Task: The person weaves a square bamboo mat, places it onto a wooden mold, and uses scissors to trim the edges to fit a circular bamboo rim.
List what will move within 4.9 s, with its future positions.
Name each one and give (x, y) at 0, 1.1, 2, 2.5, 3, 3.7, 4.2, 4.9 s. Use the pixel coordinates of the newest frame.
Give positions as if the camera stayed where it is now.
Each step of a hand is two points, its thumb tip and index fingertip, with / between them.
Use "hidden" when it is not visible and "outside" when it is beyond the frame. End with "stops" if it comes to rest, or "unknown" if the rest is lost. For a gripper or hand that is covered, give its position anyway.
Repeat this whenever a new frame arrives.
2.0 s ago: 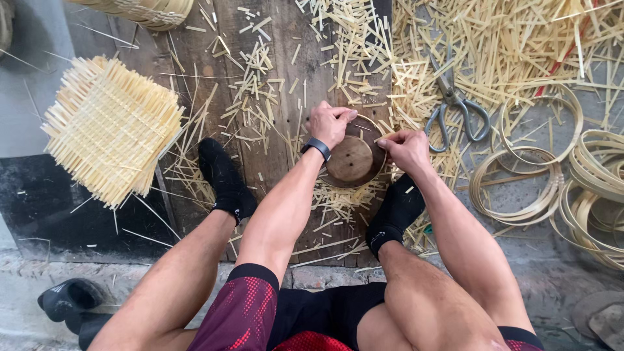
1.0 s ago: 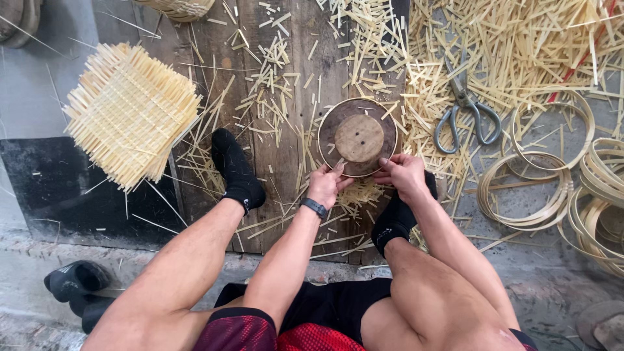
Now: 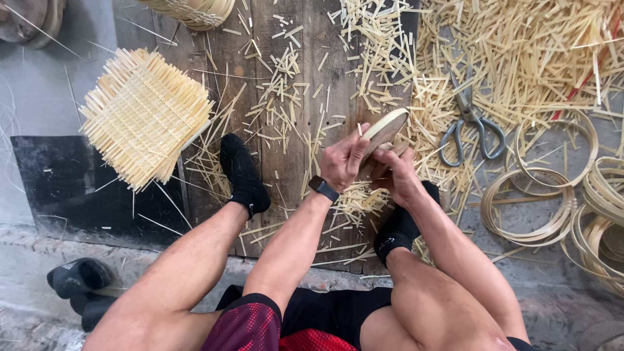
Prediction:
round wooden mold: (381, 139) (361, 137) (358, 129) (358, 129) (358, 129) hidden hidden hidden
thin bamboo hoop: (380, 134) (361, 136) (358, 129) (358, 129) (358, 129) hidden hidden hidden
square woven bamboo mat: (147, 117) (147, 117) (142, 104) (175, 101) (163, 85) (360, 131) (363, 131) (352, 126)
left hand: (361, 145)/(365, 125) (332, 131)/(325, 118) (160, 119)/(162, 122) (211, 148)/(174, 108) (185, 102)/(181, 87) (321, 135)/(308, 123) (347, 162)/(327, 162) (348, 168)/(349, 169)
right hand: (377, 153)/(375, 155) (382, 150)/(376, 147) (398, 155)/(390, 159) (400, 156)/(392, 159) (405, 147)/(395, 150) (396, 141)/(400, 137) (397, 141)/(402, 136) (524, 156)/(547, 152)

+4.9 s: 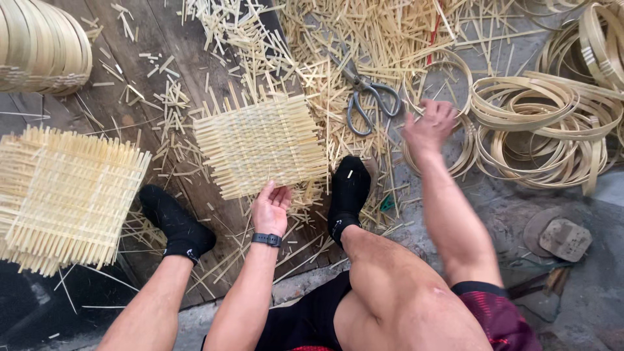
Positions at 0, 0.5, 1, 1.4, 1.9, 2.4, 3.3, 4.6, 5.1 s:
curled bamboo rim strip: (437, 86) (303, 159) (334, 199) (368, 187) (259, 169) (292, 168) (280, 141) stops
left hand: (271, 184)/(273, 184) (228, 132)/(267, 132) (252, 171)/(271, 172) (234, 151)/(269, 190) (141, 161)/(174, 143) (201, 156)/(207, 172) (230, 155)/(226, 150) (235, 158)/(231, 154) (251, 117)/(252, 109)
right hand: (410, 115)/(423, 105) (363, 172)/(347, 168) (291, 160)/(291, 153) (271, 185)/(273, 184) (247, 231)/(245, 218) (265, 126)/(295, 140) (299, 132)/(301, 123) (297, 133)/(302, 124) (251, 192)/(242, 160)

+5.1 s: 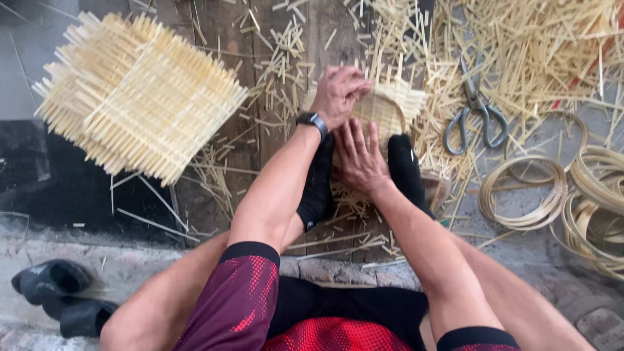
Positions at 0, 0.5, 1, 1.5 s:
square woven bamboo mat: (367, 117) (372, 116) (380, 118) (361, 131)
curled bamboo rim strip: (365, 125) (365, 125) (366, 127) (357, 135)
left hand: (367, 89)/(371, 82) (364, 88)/(363, 88) (360, 87)/(363, 87) (359, 89)/(356, 91)
right hand: (331, 164)/(338, 129) (340, 154)/(335, 129) (336, 160)/(336, 132) (372, 88)/(369, 89)

